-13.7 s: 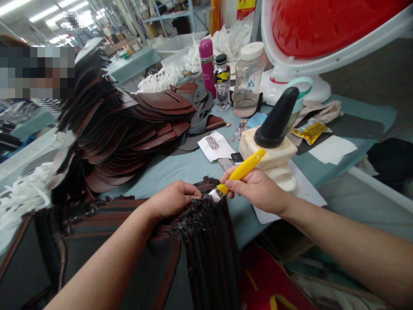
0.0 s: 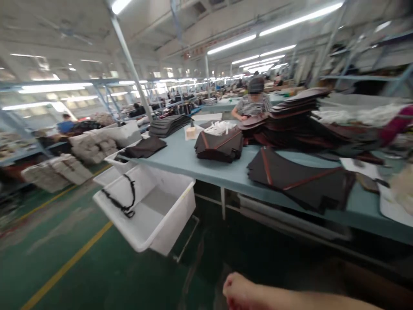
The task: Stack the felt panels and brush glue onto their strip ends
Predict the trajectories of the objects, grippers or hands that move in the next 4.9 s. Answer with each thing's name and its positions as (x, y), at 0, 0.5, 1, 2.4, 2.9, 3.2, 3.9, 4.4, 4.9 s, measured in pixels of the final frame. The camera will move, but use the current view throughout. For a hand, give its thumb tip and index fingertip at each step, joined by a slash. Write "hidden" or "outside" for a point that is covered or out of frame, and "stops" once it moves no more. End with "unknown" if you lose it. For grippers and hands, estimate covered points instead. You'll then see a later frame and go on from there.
stack of black felt panels with brown strips: (300, 179) (300, 179) (300, 179) (285, 168) (305, 161) (301, 164) (304, 163) stops
right hand: (227, 303)/(226, 303) (268, 222)/(268, 224) (346, 178)/(344, 182) (341, 171)/(346, 176) outside (379, 177)/(371, 180) (349, 167)/(351, 167) (358, 174)/(353, 173) (349, 172)/(343, 167)

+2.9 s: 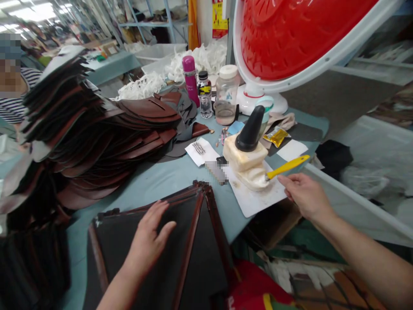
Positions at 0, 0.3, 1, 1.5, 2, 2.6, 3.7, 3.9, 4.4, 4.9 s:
yellow-handled glue brush: (284, 168) (284, 168) (284, 168) (284, 168) (284, 168) (285, 166) (304, 195) (315, 191) (316, 176) (292, 165)
stack of black felt panels with brown strips: (161, 251) (164, 249) (164, 245) (163, 242) (163, 237) (157, 223) (158, 229) (156, 230) (150, 236) (152, 230)
left hand: (169, 221)/(166, 205) (196, 212)/(190, 195) (197, 219)/(196, 196) (197, 216)/(201, 202) (194, 206)/(198, 198) (199, 206)/(190, 189) (206, 212)/(195, 192) stops
right hand: (276, 179)/(282, 185) (232, 211)/(228, 209) (207, 219)/(206, 204) (215, 202)/(211, 196) (209, 205)/(200, 200) (271, 168)/(274, 171) (290, 193)/(285, 191) (293, 188)/(292, 188) (297, 174)/(300, 174) (277, 162)/(280, 168)

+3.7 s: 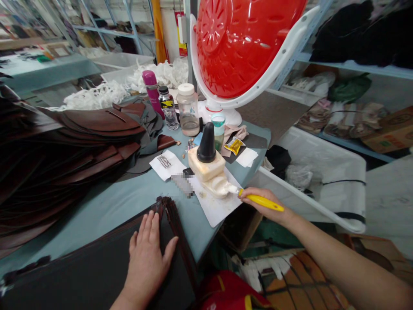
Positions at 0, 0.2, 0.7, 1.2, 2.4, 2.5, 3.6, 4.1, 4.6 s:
yellow-handled glue brush: (257, 199) (263, 195) (264, 183) (247, 173) (247, 173) (248, 173) (251, 213) (203, 179) (172, 188)
stack of black felt panels with brown strips: (110, 271) (106, 274) (93, 290) (101, 276) (112, 272) (112, 271) outside outside outside
left hand: (171, 235)/(158, 214) (172, 236)/(158, 215) (172, 236)/(158, 215) (172, 236)/(157, 215) (172, 235)/(158, 215) (172, 235)/(158, 215) (159, 224)/(155, 214) (162, 225)/(155, 219) (163, 226)/(154, 220)
right hand: (245, 200)/(242, 198) (247, 196)/(246, 195) (249, 182)/(252, 181) (234, 172)/(237, 177) (237, 176)/(238, 175) (238, 175)/(239, 175) (245, 210)/(241, 206) (194, 186)/(194, 184) (163, 196)/(164, 194)

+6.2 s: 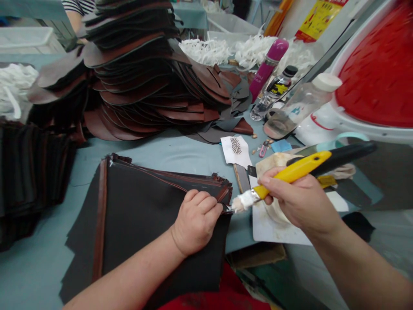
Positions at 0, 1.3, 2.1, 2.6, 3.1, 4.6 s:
yellow-handled glue brush: (281, 180) (262, 168) (279, 193) (259, 186) (275, 182) (258, 188)
left hand: (218, 211)/(223, 210) (217, 199)/(218, 203) (217, 219)/(222, 214) (215, 197)/(218, 189) (217, 193)/(218, 191) (215, 196)/(217, 192)
right hand: (256, 177)/(259, 183) (252, 163)/(256, 172) (252, 194)/(254, 204) (247, 183)/(245, 187) (255, 179)/(253, 179) (248, 188)/(245, 188)

